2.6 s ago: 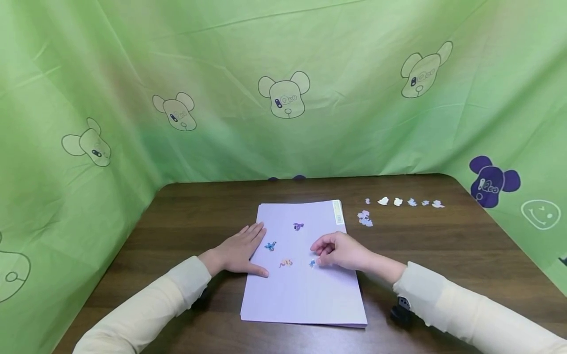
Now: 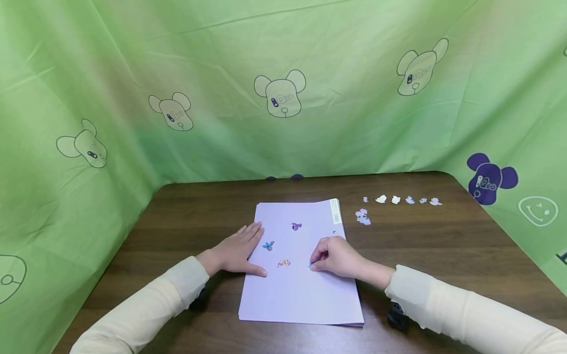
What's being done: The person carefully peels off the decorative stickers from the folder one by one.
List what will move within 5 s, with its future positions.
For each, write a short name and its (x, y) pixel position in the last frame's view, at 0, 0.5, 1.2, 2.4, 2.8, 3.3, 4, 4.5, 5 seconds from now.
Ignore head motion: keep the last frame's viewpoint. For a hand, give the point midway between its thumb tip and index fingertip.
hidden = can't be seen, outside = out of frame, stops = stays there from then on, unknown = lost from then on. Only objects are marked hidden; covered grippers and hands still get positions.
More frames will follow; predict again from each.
small blue sticker: (311, 265) (311, 264) (311, 255) (329, 237) (341, 229) (362, 220) (378, 216) stops
right hand: (327, 266) (327, 264) (327, 255) (344, 238) (356, 230) (378, 220) (393, 215) stops

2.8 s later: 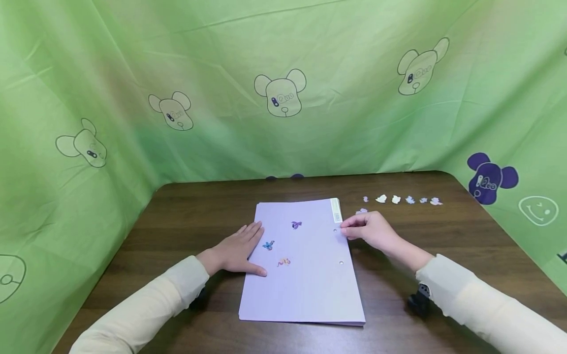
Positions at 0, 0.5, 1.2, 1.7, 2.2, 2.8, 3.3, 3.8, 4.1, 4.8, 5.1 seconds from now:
small blue sticker: (341, 229) (362, 219) (378, 215) (377, 217) (376, 218) hidden hidden (377, 216) stops
right hand: (356, 230) (378, 220) (393, 215) (392, 217) (391, 218) (386, 213) (354, 210) (323, 213) (314, 220) (310, 227) (310, 227)

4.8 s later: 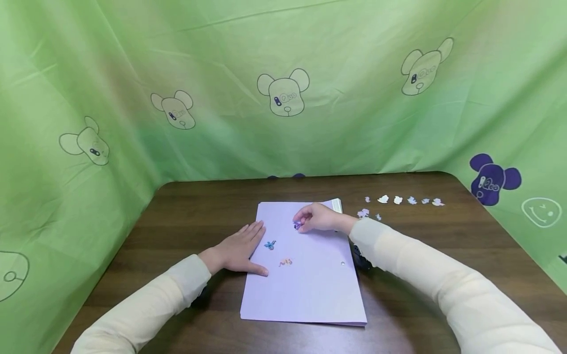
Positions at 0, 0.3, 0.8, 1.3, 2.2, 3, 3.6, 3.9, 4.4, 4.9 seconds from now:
purple sticker: (298, 225) (298, 225) (298, 225) (299, 225) (299, 228) (304, 219) (319, 212) (327, 212) (350, 210) (376, 211)
right hand: (312, 226) (311, 227) (312, 227) (312, 228) (313, 228) (319, 218) (332, 210) (341, 210) (364, 209) (394, 211)

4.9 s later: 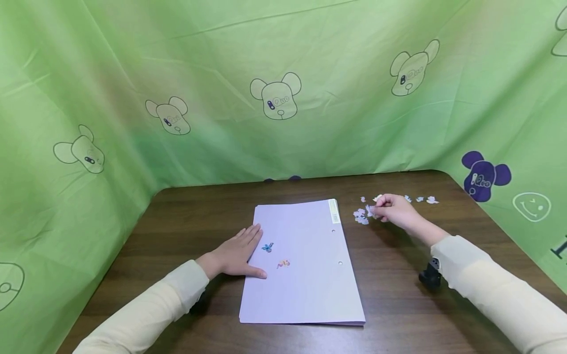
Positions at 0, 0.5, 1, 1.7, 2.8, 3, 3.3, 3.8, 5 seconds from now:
purple sticker: (370, 210) (386, 211) (387, 213) stops
right hand: (388, 210) (400, 210) (399, 214) (398, 216) (400, 210) (396, 208) (377, 210) (346, 221) (304, 257)

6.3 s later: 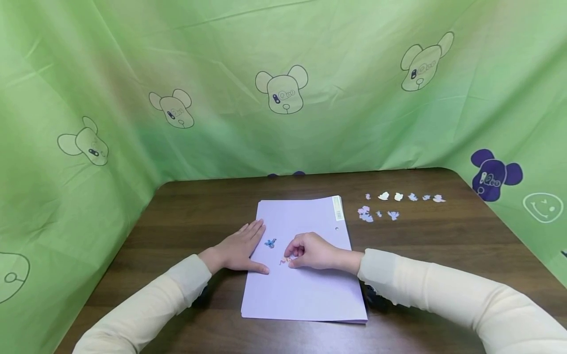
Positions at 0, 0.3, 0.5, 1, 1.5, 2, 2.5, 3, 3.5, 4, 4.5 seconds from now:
orange and pink sticker: (286, 261) (286, 260) (285, 260) (287, 262) (288, 262) (288, 255) (297, 248) (309, 235) (333, 221) (352, 213) (382, 211)
right hand: (303, 262) (303, 262) (303, 263) (304, 264) (304, 264) (304, 255) (313, 244) (325, 234) (346, 222) (368, 214) (398, 210)

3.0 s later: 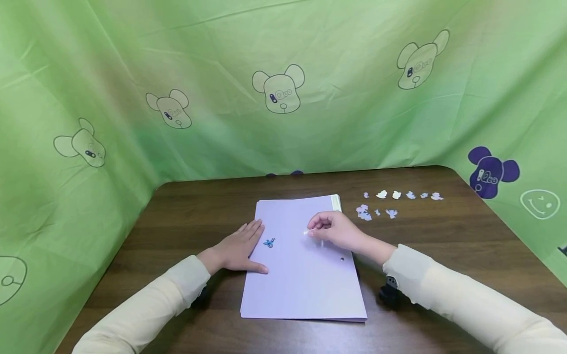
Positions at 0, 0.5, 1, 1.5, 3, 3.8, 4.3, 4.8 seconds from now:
orange and pink sticker: (307, 234) (331, 220) (350, 212) (380, 209) (406, 213) stops
right hand: (323, 233) (344, 221) (366, 213) (396, 208) (419, 213) stops

